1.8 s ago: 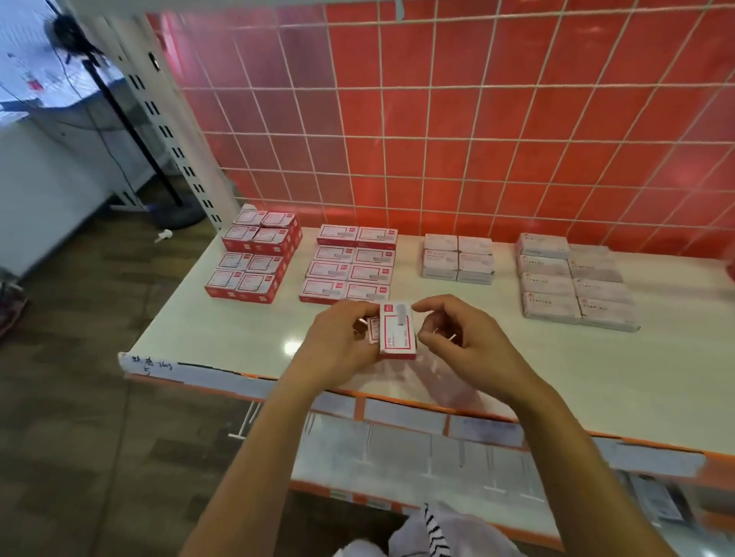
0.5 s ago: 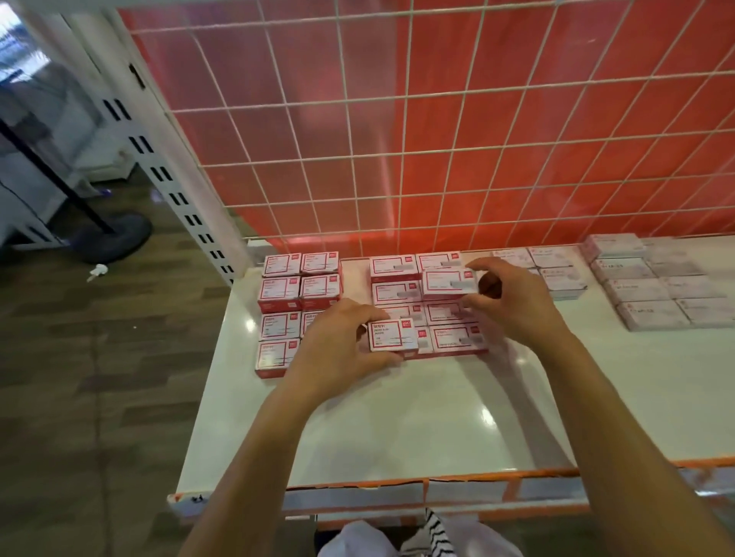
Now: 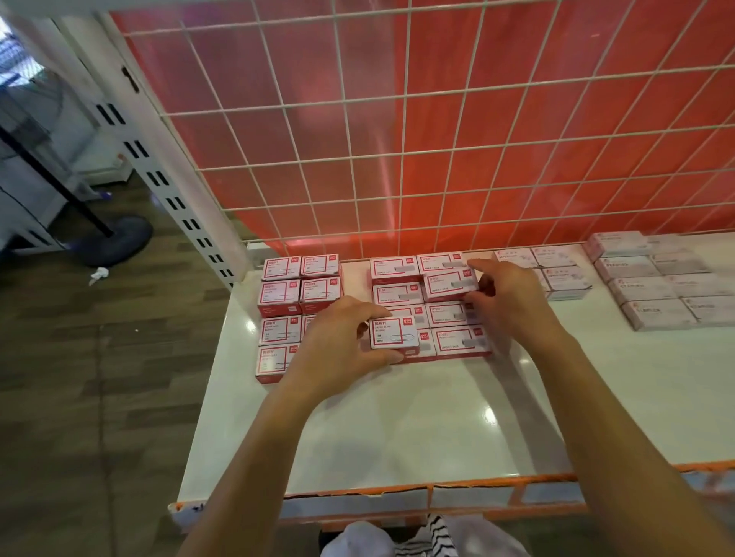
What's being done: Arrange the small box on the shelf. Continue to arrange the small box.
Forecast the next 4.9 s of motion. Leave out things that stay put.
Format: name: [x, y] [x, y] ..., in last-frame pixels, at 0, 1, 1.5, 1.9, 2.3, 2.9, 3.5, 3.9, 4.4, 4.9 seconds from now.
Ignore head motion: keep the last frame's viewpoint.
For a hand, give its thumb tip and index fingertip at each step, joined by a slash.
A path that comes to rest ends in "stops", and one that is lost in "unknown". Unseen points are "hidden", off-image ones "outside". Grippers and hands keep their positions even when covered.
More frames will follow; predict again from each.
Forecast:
small red and white box: [394, 334] [375, 330] [297, 328] [279, 326] [281, 322] [281, 321] [271, 323] stops
left hand: [404, 350]/[390, 307] [383, 347]/[367, 302] [304, 347]/[290, 304] [280, 343]/[263, 308] [281, 338]/[254, 299] [284, 339]/[252, 290] [401, 362]/[383, 317] [533, 367]/[519, 324] [634, 382]/[628, 336] outside
right hand: [463, 288]/[460, 264] [420, 308]/[418, 277] [361, 328]/[361, 306] [351, 334]/[349, 314] [341, 337]/[341, 318] [346, 345]/[345, 326] [414, 353]/[410, 319] [548, 370]/[541, 331] [640, 392]/[643, 354] outside

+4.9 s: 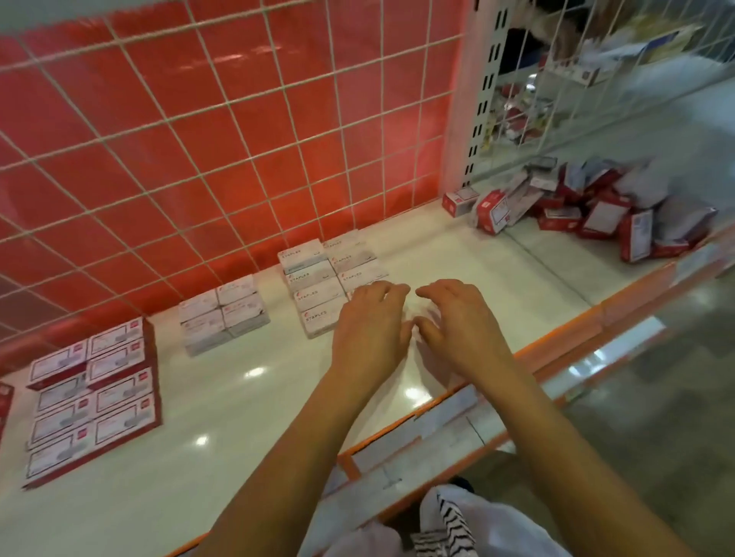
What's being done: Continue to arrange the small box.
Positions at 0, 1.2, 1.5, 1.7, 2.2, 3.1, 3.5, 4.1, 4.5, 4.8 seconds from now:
small red and white box: [491, 211] [482, 229] [468, 249] [467, 255] [465, 263] [353, 303] [290, 328] [312, 361] [301, 378] [294, 385]
white staples box: [523, 202] [523, 202] [519, 205] [517, 208] [512, 213] [382, 280] [308, 320] [282, 358] [277, 365] [271, 367]
left hand: [412, 313]/[407, 276] [489, 230]/[475, 216] [470, 263]/[454, 229] [468, 268]/[456, 239] [469, 279]/[457, 250] [378, 308]/[350, 281] [321, 332]/[302, 300] [284, 381]/[285, 330] [284, 395]/[292, 345] [278, 401]/[281, 349]
right hand: [418, 316]/[418, 287] [509, 229]/[498, 216] [476, 215]/[469, 195] [470, 219]/[473, 203] [518, 230]/[516, 200] [407, 292]/[389, 269] [327, 346]/[328, 317] [309, 345]/[257, 315] [303, 355]/[267, 332] [303, 371]/[281, 335]

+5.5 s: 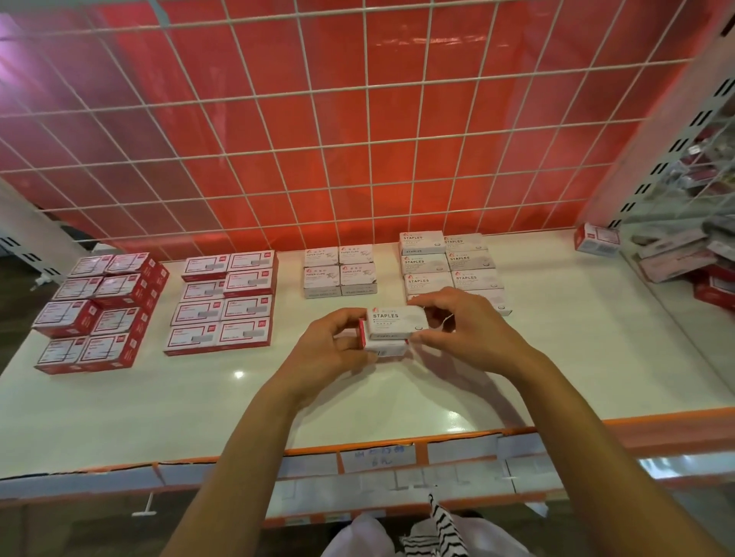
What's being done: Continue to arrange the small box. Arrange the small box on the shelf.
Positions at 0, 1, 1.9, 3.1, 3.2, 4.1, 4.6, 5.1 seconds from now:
small red and white box: [382, 345] [408, 300] [412, 299] [348, 326] [332, 330] [244, 353] [150, 357] [106, 315]
white staples box: [396, 322] [471, 234] [465, 238] stops
left hand: [375, 358]/[379, 316] [405, 319]/[404, 284] [408, 322]/[408, 284] [322, 313]/[332, 299] [322, 334]/[319, 303] [236, 372]/[228, 329] [141, 373]/[142, 329] [72, 362]/[69, 330]
right hand: [410, 331]/[403, 295] [481, 244]/[476, 226] [482, 247]/[477, 227] [368, 322]/[358, 310] [353, 324]/[342, 313] [273, 381]/[276, 338] [157, 366]/[160, 332] [106, 322]/[119, 289]

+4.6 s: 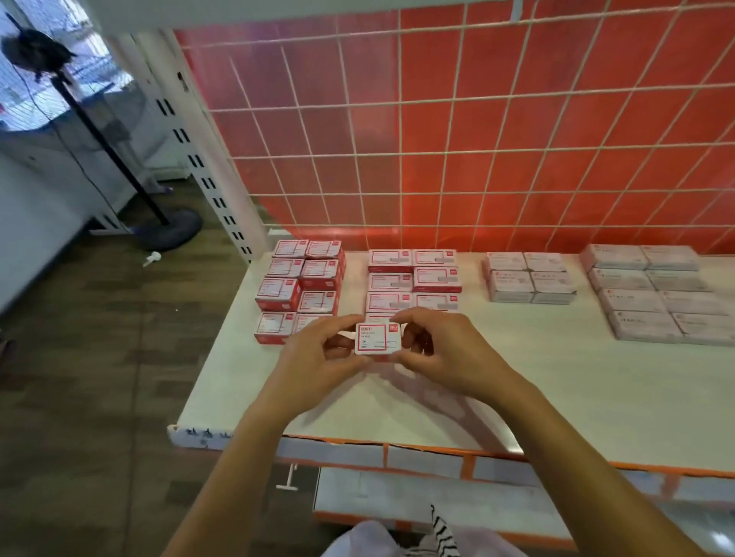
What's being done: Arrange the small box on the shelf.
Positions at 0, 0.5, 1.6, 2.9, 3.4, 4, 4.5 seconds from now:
small red and white box: [378, 340] [325, 295] [314, 292] stops
left hand: [375, 355]/[371, 313] [295, 335]/[293, 305] [280, 303]/[273, 304] [270, 224]/[306, 247] [270, 221]/[305, 245] [289, 311]/[275, 262] [279, 301]/[255, 261]
right hand: [389, 350]/[385, 317] [330, 302]/[334, 273] [305, 304]/[316, 272] [298, 215]/[323, 243] [318, 228]/[327, 245] [315, 308]/[323, 271] [318, 304]/[326, 273]

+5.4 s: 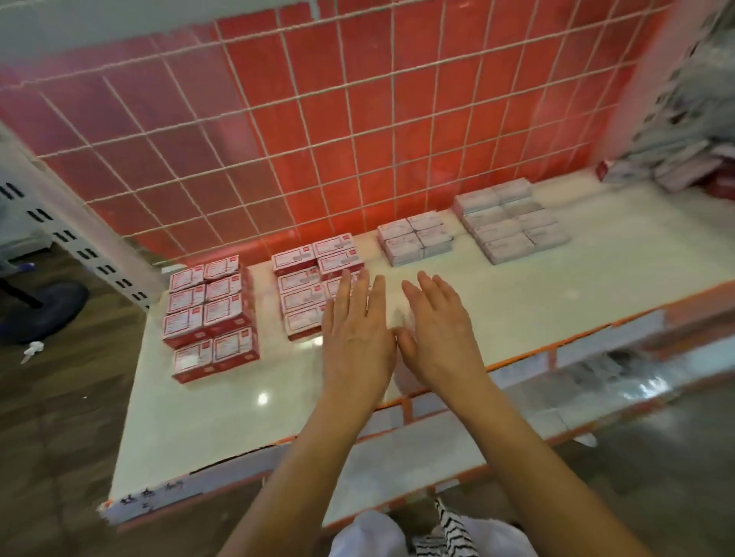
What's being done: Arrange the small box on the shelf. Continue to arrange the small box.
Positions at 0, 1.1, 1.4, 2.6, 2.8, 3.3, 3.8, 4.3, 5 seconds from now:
white staples box: hidden [733, 145] [733, 145] outside outside [675, 180] [608, 210] [573, 218] [582, 245]
white staples box: hidden [682, 158] [682, 158] [701, 161] [688, 163] [609, 203] [565, 234] [533, 248] [538, 258]
left hand: [386, 331]/[377, 277] [667, 225]/[647, 186] [700, 181]/[675, 154] [705, 174]/[701, 150] [692, 178]/[687, 145] [620, 214]/[594, 187] [572, 241]/[544, 215] [554, 243]/[522, 223] [557, 265]/[545, 235]
right hand: [397, 331]/[408, 285] [680, 232]/[691, 208] outside outside outside [685, 197]/[685, 166] [623, 220]/[610, 199] [568, 239]/[574, 213] [586, 256]/[558, 226]

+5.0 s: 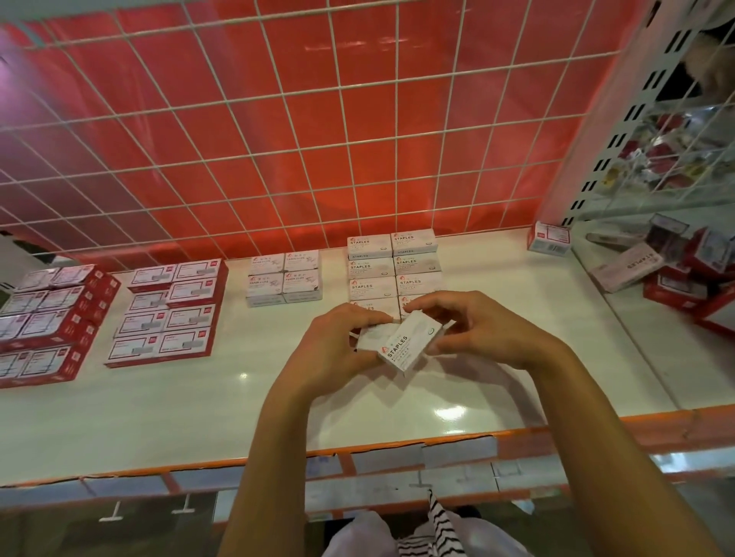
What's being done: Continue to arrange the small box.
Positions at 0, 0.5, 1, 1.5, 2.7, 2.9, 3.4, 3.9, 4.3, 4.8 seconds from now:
white staples box: [410, 340] [412, 317] [428, 266] [418, 257] stops
white staples box: [377, 338] [366, 329] [371, 310] [365, 304] [378, 286] [379, 282] [377, 276] [373, 282] [366, 269] [369, 266]
left hand: [392, 352]/[396, 312] [380, 340]/[373, 300] [371, 326]/[365, 285] [368, 320]/[361, 281] [354, 307]/[355, 265] [355, 299]/[350, 263] [394, 284]/[371, 263] [374, 301]/[362, 269] [356, 285]/[352, 251] [363, 280]/[358, 253]
right hand: [425, 350]/[401, 308] [431, 323]/[417, 296] [445, 279]/[443, 247] [431, 267]/[428, 240] [401, 299]/[393, 266] [392, 302]/[400, 270] [372, 312]/[383, 287] [399, 294]/[399, 265] [413, 293]/[409, 271] [434, 261]/[434, 236]

